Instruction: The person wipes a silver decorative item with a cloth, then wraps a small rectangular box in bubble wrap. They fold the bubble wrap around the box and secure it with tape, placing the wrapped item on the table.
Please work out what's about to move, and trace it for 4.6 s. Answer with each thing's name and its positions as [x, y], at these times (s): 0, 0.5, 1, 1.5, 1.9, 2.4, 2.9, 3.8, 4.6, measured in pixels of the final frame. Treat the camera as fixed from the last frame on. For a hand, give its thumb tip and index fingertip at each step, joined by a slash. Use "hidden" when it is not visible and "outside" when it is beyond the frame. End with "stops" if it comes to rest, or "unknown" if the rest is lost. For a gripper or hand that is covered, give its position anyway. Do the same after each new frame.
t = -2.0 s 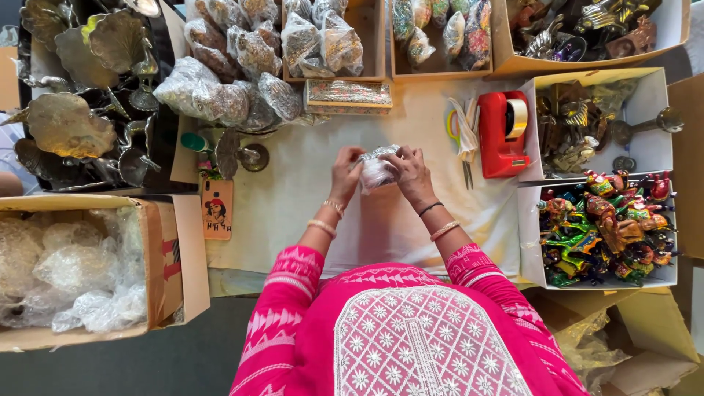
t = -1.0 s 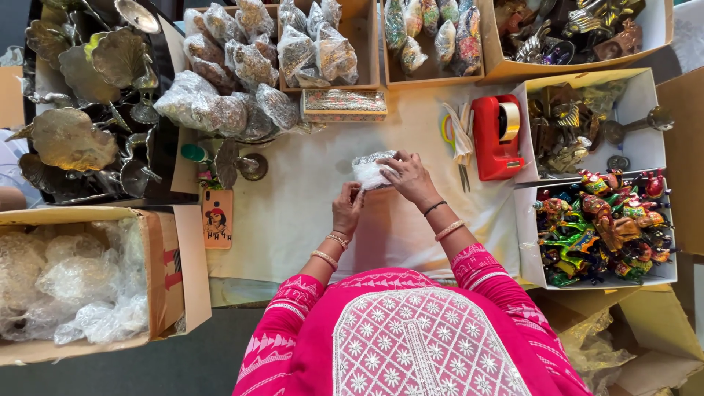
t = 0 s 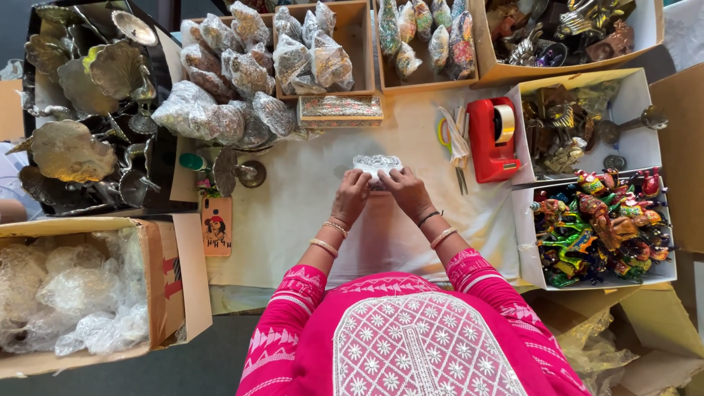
left hand: [367, 184]/[368, 178] [364, 191]/[373, 171] [372, 190]/[377, 169] [371, 193]/[377, 172] [373, 194]/[379, 176] [375, 193]/[384, 174] [377, 196]/[395, 186] [382, 174]/[381, 174] [371, 174]/[386, 174]
right hand: [390, 183]/[380, 171] [384, 181]/[382, 173] [385, 178]/[394, 164] [385, 175]/[391, 164] [388, 174]/[394, 163] [399, 178]/[410, 163] [523, 154]/[522, 151] [512, 171]/[522, 169] [507, 168]/[506, 171]

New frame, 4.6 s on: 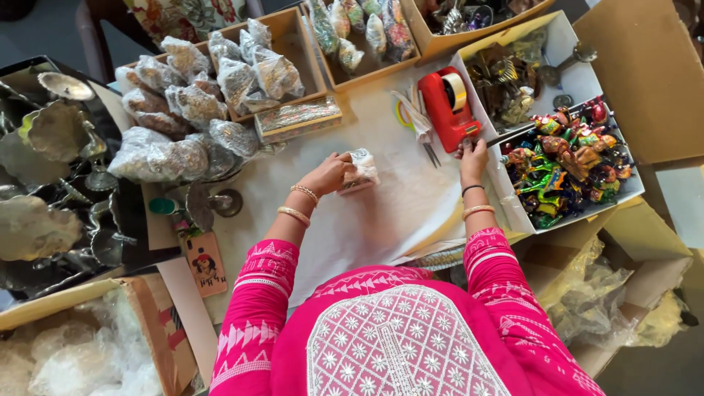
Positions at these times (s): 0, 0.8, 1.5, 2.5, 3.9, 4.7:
left hand: [341, 177]/[355, 173] [340, 180]/[351, 177] [351, 184]/[354, 176] [344, 186]/[342, 175] [353, 187]/[350, 170] [354, 199]/[346, 168]
right hand: [466, 136]/[466, 139] [350, 177]/[354, 178] [357, 183]/[366, 171] [350, 183]/[347, 171] [467, 128]/[468, 126] [469, 140]/[470, 142]

